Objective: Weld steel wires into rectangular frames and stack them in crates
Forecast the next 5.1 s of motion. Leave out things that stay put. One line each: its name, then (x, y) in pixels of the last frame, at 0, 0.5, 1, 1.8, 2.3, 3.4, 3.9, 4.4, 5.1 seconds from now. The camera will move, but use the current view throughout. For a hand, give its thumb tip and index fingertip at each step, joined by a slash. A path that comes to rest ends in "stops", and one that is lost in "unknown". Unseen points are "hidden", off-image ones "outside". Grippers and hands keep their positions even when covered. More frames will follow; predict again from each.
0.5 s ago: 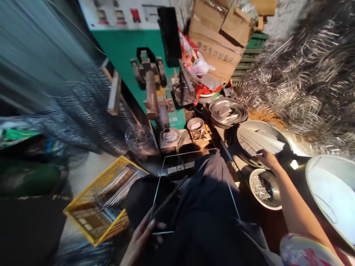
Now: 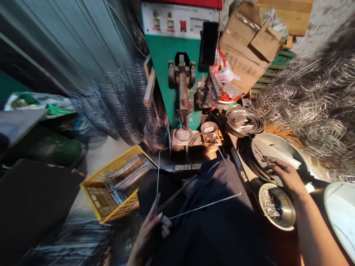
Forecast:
rectangular wire frame: (195, 181) (196, 171) (197, 169) (198, 168) (197, 168) (195, 166) (195, 165) (183, 128) (176, 110)
straight steel wire: (262, 154) (202, 170) (199, 171) (197, 171) (196, 170) (196, 168) (195, 166) (183, 127) (177, 110)
left hand: (164, 214)/(159, 196) (168, 205)/(157, 189) (168, 203)/(159, 188) (169, 203)/(161, 188) (167, 207)/(158, 190) (165, 206)/(158, 190) (163, 204)/(156, 191) (162, 154)/(155, 143) (158, 133)/(151, 125)
right hand: (267, 164)/(263, 159) (213, 198)/(201, 175) (210, 199)/(201, 176) (205, 202)/(195, 179) (208, 203)/(196, 181) (207, 203)/(195, 180) (204, 202)/(194, 179) (192, 153)/(191, 135) (188, 127)/(189, 118)

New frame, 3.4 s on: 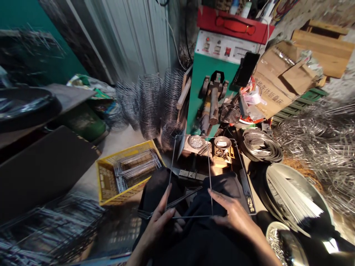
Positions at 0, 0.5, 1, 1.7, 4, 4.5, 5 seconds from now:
rectangular wire frame: (209, 176) (208, 174) (207, 136) (204, 119) (213, 158) (207, 155) (211, 155)
straight steel wire: (210, 178) (210, 176) (207, 135) (204, 118) (215, 159) (210, 156) (213, 155)
left hand: (176, 207)/(169, 188) (175, 204)/(166, 188) (182, 154)/(177, 143) (183, 134)/(177, 126) (205, 159)/(203, 161) (198, 158)/(196, 160) (201, 158)/(200, 159)
right hand: (216, 219)/(208, 190) (213, 216)/(207, 189) (209, 162)/(212, 145) (210, 136)/(212, 128) unknown

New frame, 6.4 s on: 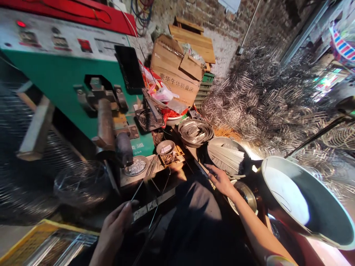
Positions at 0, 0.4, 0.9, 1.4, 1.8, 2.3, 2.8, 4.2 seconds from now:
rectangular wire frame: (149, 188) (149, 189) (143, 184) (139, 185) (135, 186) (125, 184) (119, 183) (112, 187)
small metal piece: (207, 173) (201, 169) (207, 181) (206, 185) (178, 171) (136, 177) (126, 176) (122, 174)
left hand: (131, 204)/(134, 204) (140, 204)/(139, 214) (136, 201)/(136, 208) (133, 204)/(135, 209) (129, 204)/(134, 208) (120, 210)/(128, 215) (112, 214)/(121, 219) (106, 210)/(114, 217)
right hand: (208, 175)/(205, 167) (203, 173)/(200, 165) (211, 185)/(205, 181) (208, 189)/(205, 191) (180, 174)/(183, 180) (135, 174)/(143, 180) (125, 176)/(133, 180) (120, 173)/(127, 176)

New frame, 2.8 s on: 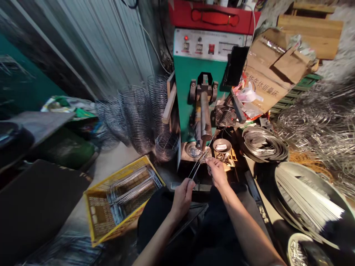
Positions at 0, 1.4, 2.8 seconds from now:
rectangular wire frame: (200, 161) (196, 162) (175, 172)
left hand: (192, 181)/(194, 188) (191, 176)/(192, 185) (173, 185)/(173, 188)
right hand: (206, 159)/(207, 164) (204, 155)/(205, 159) (205, 219)/(209, 225)

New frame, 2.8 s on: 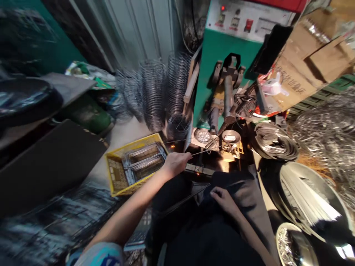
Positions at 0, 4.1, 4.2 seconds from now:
right hand: (211, 192)/(213, 197) (317, 223)/(307, 216) (317, 221)/(306, 213)

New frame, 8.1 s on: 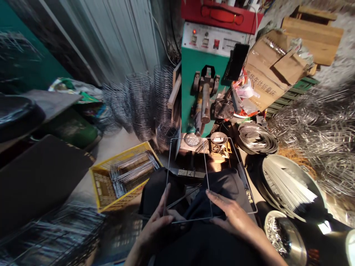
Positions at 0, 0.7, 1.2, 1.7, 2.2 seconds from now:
rectangular wire frame: (207, 177) (207, 174) (204, 172) (199, 130) (196, 118)
straight steel wire: (207, 177) (208, 174) (206, 173) (200, 128) (195, 116)
left hand: (173, 215)/(170, 187) (173, 212)/(169, 184) (175, 209)/(170, 183) (178, 152)/(177, 138) (177, 136)/(170, 125)
right hand: (216, 219)/(206, 193) (218, 214)/(206, 188) (213, 212)/(205, 187) (210, 153)/(210, 141) (208, 134)/(209, 128)

